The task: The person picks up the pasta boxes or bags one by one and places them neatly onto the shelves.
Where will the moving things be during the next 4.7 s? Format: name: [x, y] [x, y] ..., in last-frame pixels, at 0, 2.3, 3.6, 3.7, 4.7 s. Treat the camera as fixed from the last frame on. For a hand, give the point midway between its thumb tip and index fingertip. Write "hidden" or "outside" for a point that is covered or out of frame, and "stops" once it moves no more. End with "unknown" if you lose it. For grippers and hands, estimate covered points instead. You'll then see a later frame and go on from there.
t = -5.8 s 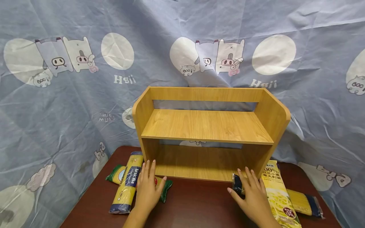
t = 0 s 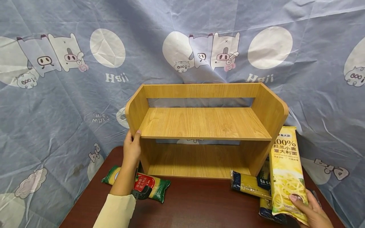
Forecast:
yellow pasta bag with Chinese lettering: [287, 172] [303, 147] [268, 150] [267, 151] [263, 153]
right hand: [297, 190] [306, 174] [280, 174] [279, 174] [282, 171]

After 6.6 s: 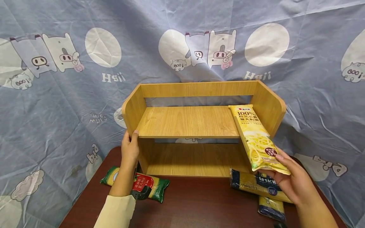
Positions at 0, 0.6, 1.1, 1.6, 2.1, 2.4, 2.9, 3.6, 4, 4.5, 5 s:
yellow pasta bag with Chinese lettering: [255, 136] [256, 137] [254, 133] [252, 129] stops
right hand: [278, 150] [277, 155] [274, 150] [271, 145] [269, 142] [270, 143] [274, 151] [278, 164] [284, 171] [289, 177] [291, 188]

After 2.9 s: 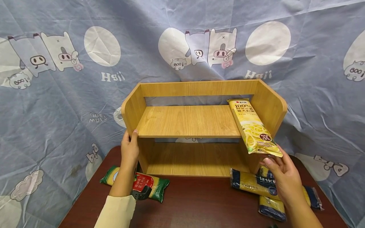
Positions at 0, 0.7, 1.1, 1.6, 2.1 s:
right hand: [274, 151] [279, 164] [285, 171] [289, 177] [292, 188]

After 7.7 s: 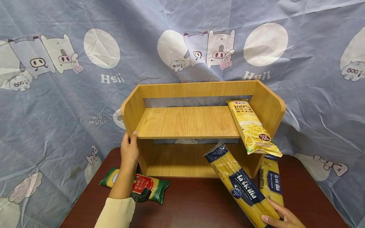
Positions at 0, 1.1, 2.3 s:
dark yellow and navy La Sicilia pasta bag: hidden [240, 176] [234, 160]

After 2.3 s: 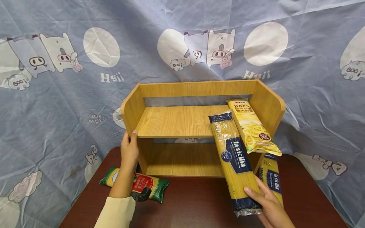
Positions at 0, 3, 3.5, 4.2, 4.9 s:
dark yellow and navy La Sicilia pasta bag: [234, 160] hidden [228, 134] [227, 127] [226, 124]

